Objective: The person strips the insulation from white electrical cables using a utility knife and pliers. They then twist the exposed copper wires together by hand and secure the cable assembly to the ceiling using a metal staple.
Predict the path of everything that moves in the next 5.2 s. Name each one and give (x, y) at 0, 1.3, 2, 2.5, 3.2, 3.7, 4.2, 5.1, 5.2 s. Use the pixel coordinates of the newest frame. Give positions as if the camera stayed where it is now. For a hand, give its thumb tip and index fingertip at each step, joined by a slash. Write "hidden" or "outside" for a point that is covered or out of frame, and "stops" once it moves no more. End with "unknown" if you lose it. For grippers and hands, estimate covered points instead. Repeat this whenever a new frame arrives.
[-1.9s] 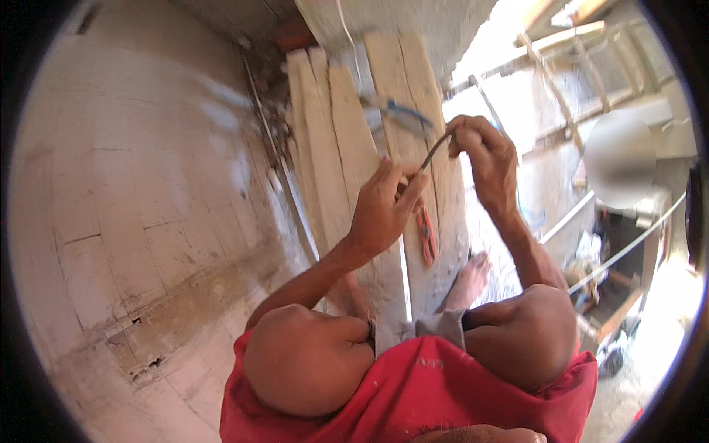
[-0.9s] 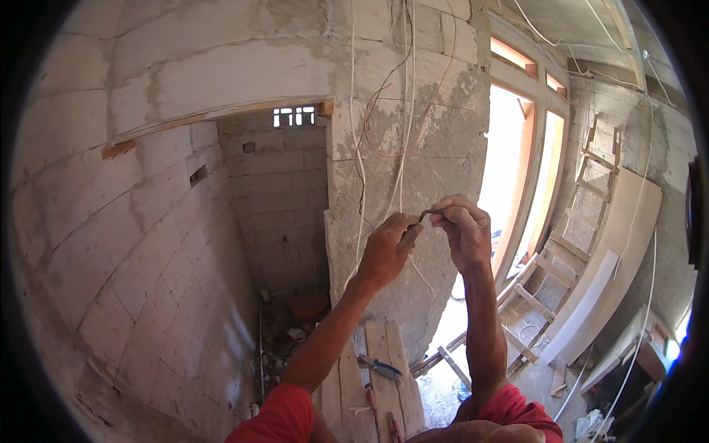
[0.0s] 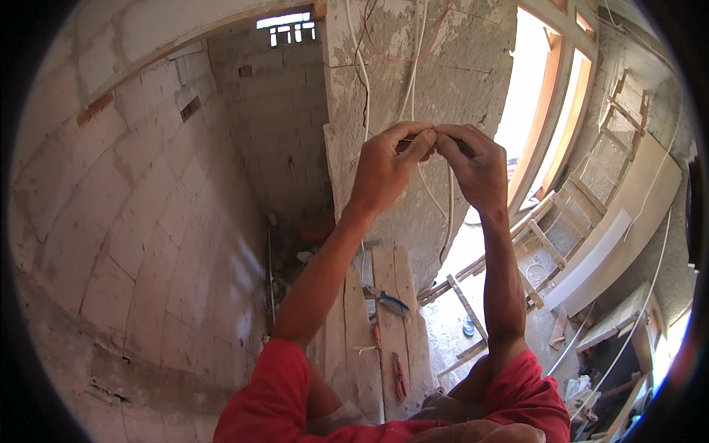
short white cable with stripped wire ends: (451, 199) (430, 206) (405, 185) (400, 175) (390, 209) (379, 214) (395, 197) (419, 211) (411, 206)
left hand: (433, 138)/(430, 133) (409, 140)/(414, 144) (383, 132)/(389, 133) (404, 148)/(401, 139) (400, 151)/(410, 142) (395, 144)/(400, 145) (401, 151)/(402, 150) (415, 159)/(414, 149) (412, 160)/(414, 151)
right hand: (445, 138)/(439, 130) (432, 143)/(423, 137) (436, 138)/(428, 125) (418, 160)/(414, 163) (422, 153)/(414, 164) (422, 152)/(409, 156) (414, 157)/(408, 156) (439, 138)/(433, 142) (438, 140)/(433, 142)

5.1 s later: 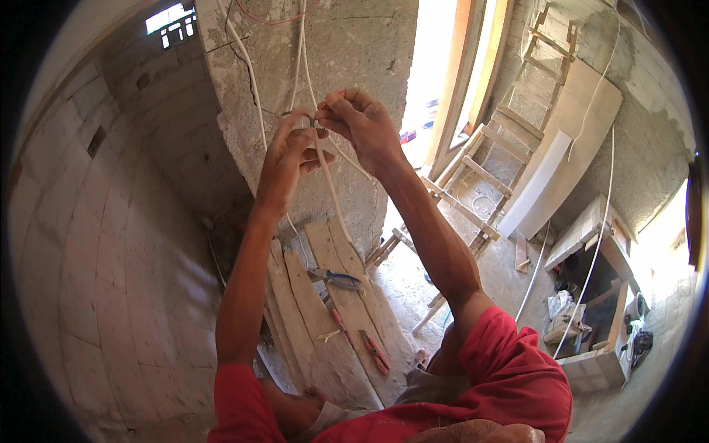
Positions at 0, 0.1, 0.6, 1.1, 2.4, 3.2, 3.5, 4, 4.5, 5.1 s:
short white cable with stripped wire ends: (330, 185) (319, 181) (296, 163) (337, 191) (347, 184) (325, 184) (327, 187) (324, 181) (304, 130) (304, 145)
left hand: (309, 126)/(309, 115) (307, 128)/(310, 117) (287, 125)/(295, 108) (291, 131)/(304, 131) (288, 113)/(297, 110) (302, 124)/(301, 123) (313, 129)/(311, 127) (318, 137)/(316, 133) (300, 122)/(303, 124) (299, 130)/(295, 130)
right hand: (334, 95)/(328, 100) (333, 97)/(328, 102) (335, 88)/(327, 92) (321, 98)/(310, 107) (307, 122)/(298, 126) (317, 111)/(312, 102) (331, 104)/(318, 102) (337, 106)/(321, 109) (313, 122)/(309, 115) (307, 126)/(299, 129)

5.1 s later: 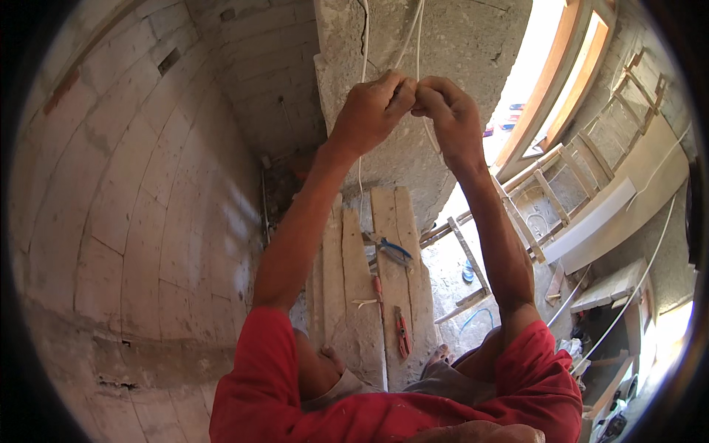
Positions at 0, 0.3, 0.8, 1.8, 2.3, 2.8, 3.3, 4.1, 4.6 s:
short white cable with stripped wire ends: (415, 105) (414, 134) (400, 157) (411, 131) (408, 166) (401, 134) (371, 120) (401, 115) (436, 78)
left hand: (415, 89)/(408, 88) (384, 65)/(385, 66) (411, 81)/(412, 85) (400, 70)/(403, 82) (414, 89)/(418, 98) (362, 29)/(367, 36) (304, 33)/(322, 34) (355, 53)/(364, 50) (371, 67)/(389, 79)
right hand: (424, 88)/(414, 88) (449, 79)/(438, 78) (426, 89)/(415, 89) (413, 98)/(406, 91) (411, 97)/(401, 105) (440, 105)/(435, 107) (391, 116)/(371, 116) (407, 102)/(382, 116) (450, 70)/(426, 75)

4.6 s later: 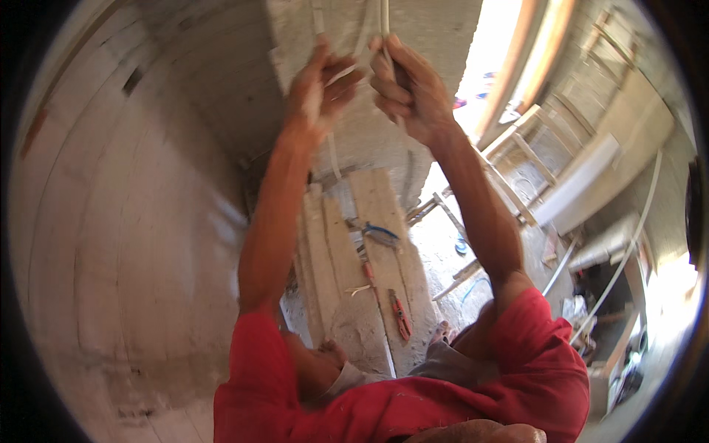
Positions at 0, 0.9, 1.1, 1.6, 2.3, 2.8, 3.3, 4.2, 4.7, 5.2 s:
short white cable with stripped wire ends: (387, 50) (369, 64) (378, 123) (387, 124) (396, 80) (388, 125) (430, 140) (404, 108) stops
left hand: (319, 51)/(340, 60) (312, 32)/(319, 27) (353, 52)/(353, 53) (374, 64)/(371, 70) (381, 69)/(381, 71) (345, 50)/(344, 51) (315, 41)/(326, 36) (337, 52)/(348, 51) (354, 56)/(366, 56) (349, 68)/(359, 74)
right hand: (400, 40)/(375, 48) (382, 72)/(385, 92) (389, 40)/(382, 47) (382, 56)/(371, 57) (395, 52)/(379, 61) (365, 70)/(361, 54) (368, 70)/(350, 64) (375, 71)/(363, 68) (390, 72)/(374, 69) (390, 83)/(377, 79)

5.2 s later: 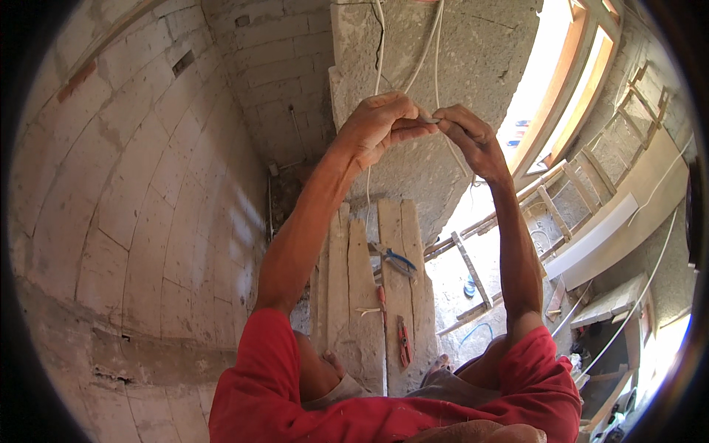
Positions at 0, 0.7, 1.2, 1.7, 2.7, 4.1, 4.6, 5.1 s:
short white cable with stripped wire ends: (456, 150) (407, 165) (415, 178) (421, 167) (408, 164) (417, 154) (413, 164) (399, 162)
left hand: (412, 104)/(420, 111) (415, 125)/(410, 129) (407, 133)/(408, 141) (413, 115)/(418, 123) (369, 98)/(377, 97) (411, 112)/(414, 113) (427, 126)/(427, 120) (403, 108)/(409, 111)
right hand: (444, 125)/(433, 118) (417, 133)/(421, 128) (413, 147)/(419, 144) (431, 122)/(435, 118) (425, 134)/(429, 131) (431, 125)/(422, 124) (437, 122)/(428, 130) (431, 117)/(424, 120)

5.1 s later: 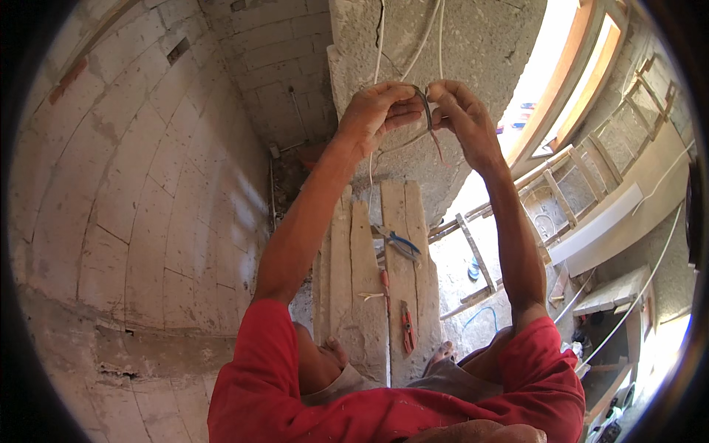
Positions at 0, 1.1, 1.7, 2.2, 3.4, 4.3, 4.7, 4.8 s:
short white cable with stripped wire ends: (404, 144) (379, 165) (390, 137) (408, 168) (376, 116) (386, 161) (404, 150) (433, 111)
left hand: (408, 87)/(414, 90) (421, 94)/(425, 102) (391, 104)/(394, 110) (444, 114)/(448, 122) (389, 67)/(394, 74) (429, 87)/(420, 91) (427, 108)/(420, 112) (432, 106)/(432, 111)
right hand: (439, 96)/(431, 99) (436, 111)/(430, 100) (457, 88)/(454, 80) (453, 87)/(448, 80) (448, 106)/(454, 103) (437, 102)/(423, 102) (447, 97)/(437, 95) (455, 97)/(444, 95)

